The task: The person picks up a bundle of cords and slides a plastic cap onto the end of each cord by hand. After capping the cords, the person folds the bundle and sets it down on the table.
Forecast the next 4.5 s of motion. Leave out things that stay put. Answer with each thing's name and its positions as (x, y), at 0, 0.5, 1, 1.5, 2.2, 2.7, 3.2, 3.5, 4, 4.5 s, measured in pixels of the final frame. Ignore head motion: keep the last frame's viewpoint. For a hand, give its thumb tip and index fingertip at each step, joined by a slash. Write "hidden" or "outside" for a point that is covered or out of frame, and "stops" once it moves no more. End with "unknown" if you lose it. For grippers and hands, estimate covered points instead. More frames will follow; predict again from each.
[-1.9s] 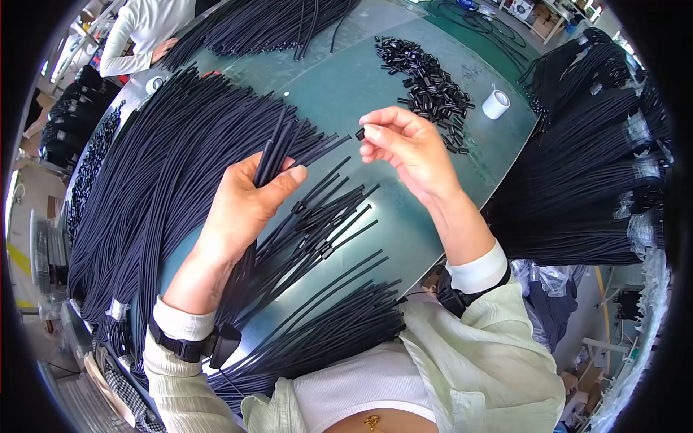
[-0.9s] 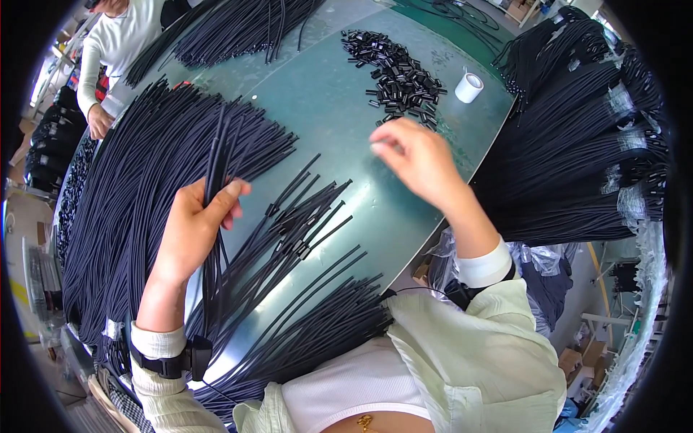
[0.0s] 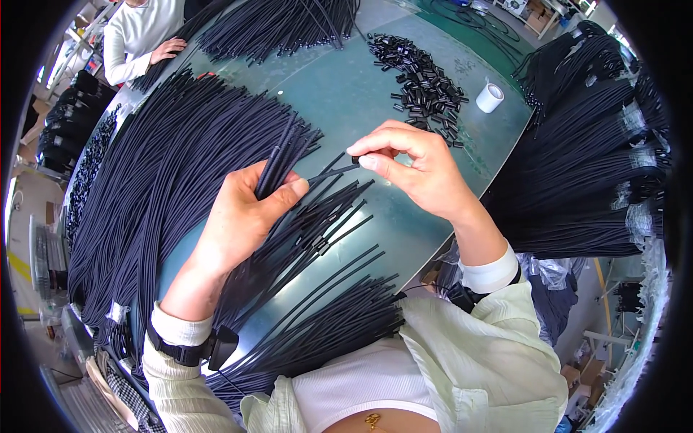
bundle of black cords: (247, 265) (253, 277) (233, 266) (239, 277) (244, 279) (228, 271) (244, 277) (241, 278) (254, 278) (277, 276)
black plastic cap: (355, 159) (332, 182) hidden hidden hidden hidden hidden hidden hidden hidden
black plastic cap: hidden hidden hidden (345, 129) (303, 185) hidden hidden hidden hidden hidden
black plastic cap: hidden hidden hidden hidden hidden hidden (343, 147) (339, 154) (336, 164) (316, 201)
left hand: (304, 184)/(295, 192) (312, 195)/(304, 202) (274, 192)/(269, 202) (289, 177)/(286, 188) (293, 191)/(291, 203) (272, 181)/(269, 189) (295, 185)/(288, 192) (294, 189)/(287, 197) (300, 195)/(297, 204) (313, 196)/(310, 204)
right hand: (368, 159)/(358, 149) (341, 187)/(332, 176) (371, 174)/(366, 172) (350, 126)/(347, 125) (309, 185)/(299, 184) (399, 147)/(396, 133) (357, 140)/(349, 139) (348, 150)/(345, 146) (346, 164)/(343, 159) (319, 204)/(314, 196)

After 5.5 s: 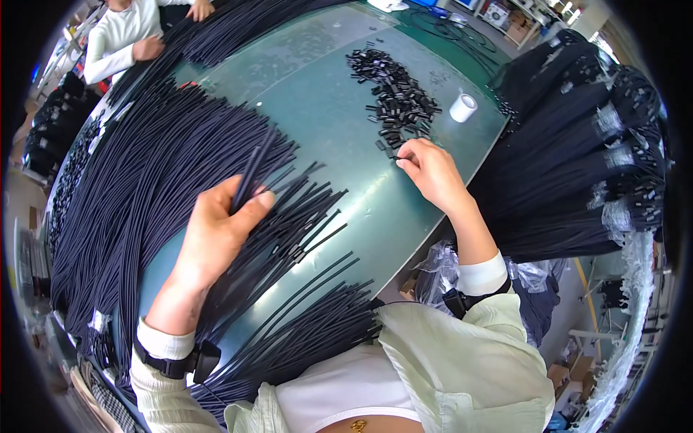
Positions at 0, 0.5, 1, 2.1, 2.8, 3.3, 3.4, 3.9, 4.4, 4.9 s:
bundle of black cords: (230, 276) (228, 288) (229, 285) (225, 291) (228, 286) (220, 278) (223, 280) (234, 278) (223, 279) (204, 277)
black plastic cap: (395, 158) (336, 163) (298, 204) hidden hidden hidden hidden hidden hidden hidden
black plastic cap: hidden hidden hidden (310, 164) (287, 206) hidden hidden hidden hidden hidden
black plastic cap: hidden hidden hidden hidden hidden hidden (373, 153) (319, 169) hidden hidden
left hand: (266, 193)/(267, 203) (283, 196)/(277, 206) (282, 201)/(283, 220) (278, 195)/(275, 207) (275, 207)/(279, 222) (257, 178)/(264, 193) (268, 183)/(273, 197) (275, 194)/(274, 206) (256, 214)/(258, 228) (230, 189)/(241, 202)
right hand: (405, 162)/(405, 156) (344, 158)/(338, 156) (310, 197)/(302, 193) (321, 155)/(314, 156) (299, 195)/(290, 193) (389, 153)/(390, 145) (377, 154)/(378, 148) (328, 173)/(318, 172) (297, 190)/(291, 183) (433, 151)/(434, 144)

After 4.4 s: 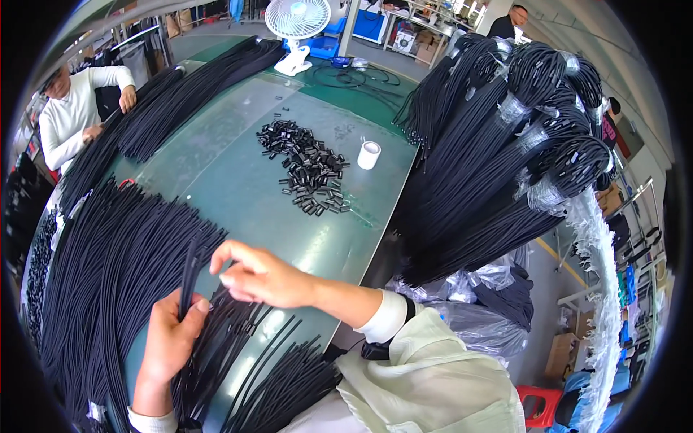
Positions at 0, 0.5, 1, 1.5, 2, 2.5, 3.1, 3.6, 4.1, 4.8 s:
bundle of black cords: (188, 357) (172, 358) (204, 359) (195, 357) (199, 360) (202, 360) (182, 354) (189, 355) (187, 348) (193, 349)
black plastic cap: hidden (341, 201) (280, 258) (253, 262) (235, 260) (219, 295) hidden hidden hidden hidden
black plastic cap: hidden hidden hidden hidden hidden hidden (303, 201) (250, 240) (239, 246) (223, 278)
left hand: (200, 299)/(205, 311) (174, 282)/(186, 291) (221, 289)/(229, 294) (212, 286)/(221, 293) (215, 288)/(219, 298) (213, 293)/(217, 311) (185, 274)/(198, 285) (206, 280)/(208, 290) (207, 285)/(209, 292) (219, 276)/(222, 287)
right hand: (225, 275)/(221, 269) (346, 204)/(346, 197) (302, 239)/(297, 234) (264, 261)/(260, 255) (244, 250)/(239, 253) (226, 294)/(221, 290) (311, 202)/(309, 195) (254, 238)/(249, 238) (243, 245)/(238, 247) (228, 269)/(219, 274)

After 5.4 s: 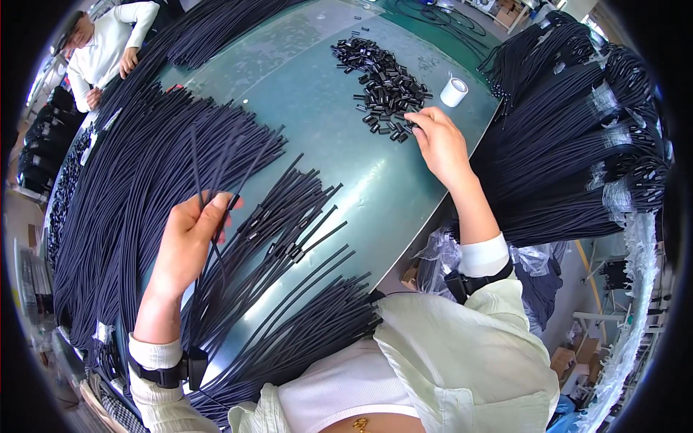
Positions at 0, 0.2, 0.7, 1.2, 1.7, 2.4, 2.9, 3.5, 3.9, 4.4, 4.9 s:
bundle of black cords: (211, 265) (212, 269) (219, 285) (221, 284) (224, 292) (219, 287) (230, 282) (230, 285) (234, 293) (218, 288) (235, 283)
black plastic cap: hidden hidden hidden (382, 132) (305, 162) (249, 238) hidden hidden hidden hidden hidden
black plastic cap: hidden hidden hidden hidden hidden hidden (365, 132) (316, 149) (312, 160) (246, 235) hidden
left hand: (223, 197)/(238, 210) (225, 189)/(234, 195) (249, 191)/(257, 199) (256, 196)/(262, 205) (267, 197)/(271, 206) (247, 218)/(251, 232) (270, 192)/(281, 208) (272, 194)/(283, 207) (273, 201)/(278, 213) (247, 217)/(248, 228) (271, 196)/(284, 212)
right hand: (414, 127)/(411, 116) (414, 131)/(410, 121) (401, 124)/(399, 115) (388, 133)/(384, 124) (317, 153)/(311, 152) (302, 197)/(294, 195) (374, 136)/(371, 124) (328, 143)/(320, 133) (322, 155)/(316, 151) (315, 182)/(306, 182) (347, 145)/(345, 141)

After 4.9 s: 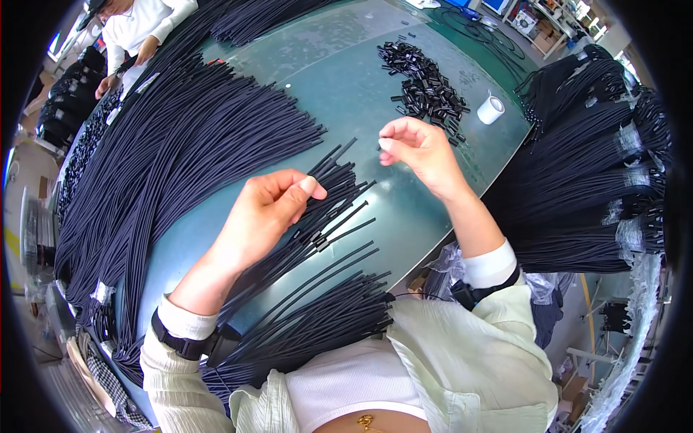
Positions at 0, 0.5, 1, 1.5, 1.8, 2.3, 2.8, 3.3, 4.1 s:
bundle of black cords: (260, 262) (263, 269) (247, 278) (241, 255) (244, 258) (244, 258) (238, 264) (165, 264) (118, 293)
black plastic cap: (380, 143) (354, 158) (337, 195) hidden hidden hidden hidden hidden hidden
left hand: (312, 181)/(321, 199) (315, 188)/(320, 204) (326, 191)/(323, 207) (259, 289)/(228, 235) (266, 288)/(231, 234) (257, 277)/(233, 235) (262, 266)/(237, 230) (172, 277)/(161, 224) (115, 263)/(126, 249)
right hand: (388, 145)/(387, 140) (369, 145)/(369, 143) (338, 191)/(344, 188) (359, 197)/(358, 189) (305, 252)/(291, 233) (353, 197)/(329, 174) (350, 197)/(343, 179) (129, 150)/(163, 109) unknown

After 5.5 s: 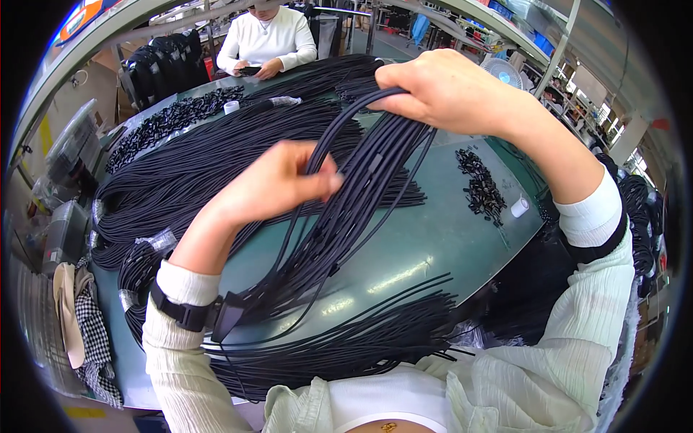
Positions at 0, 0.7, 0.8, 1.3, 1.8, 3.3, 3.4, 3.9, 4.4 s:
bundle of black cords: (344, 206) (335, 213) (333, 210) (343, 204) (339, 210) (308, 241) (296, 234) (230, 228) (206, 213)
left hand: (343, 174)/(336, 177) (340, 235)/(338, 233) (344, 223)/(342, 221) (382, 156)/(375, 166) (382, 149)/(371, 164) (340, 219)/(340, 218) (310, 237)/(309, 233) (156, 267)/(156, 240) (142, 238)/(128, 197)
right hand: (380, 107)/(395, 92) (375, 118)/(398, 92) (373, 112)/(396, 87) (376, 112)/(390, 91) (368, 112)/(384, 93) (369, 92)/(355, 114) (374, 63)/(358, 85) outside outside

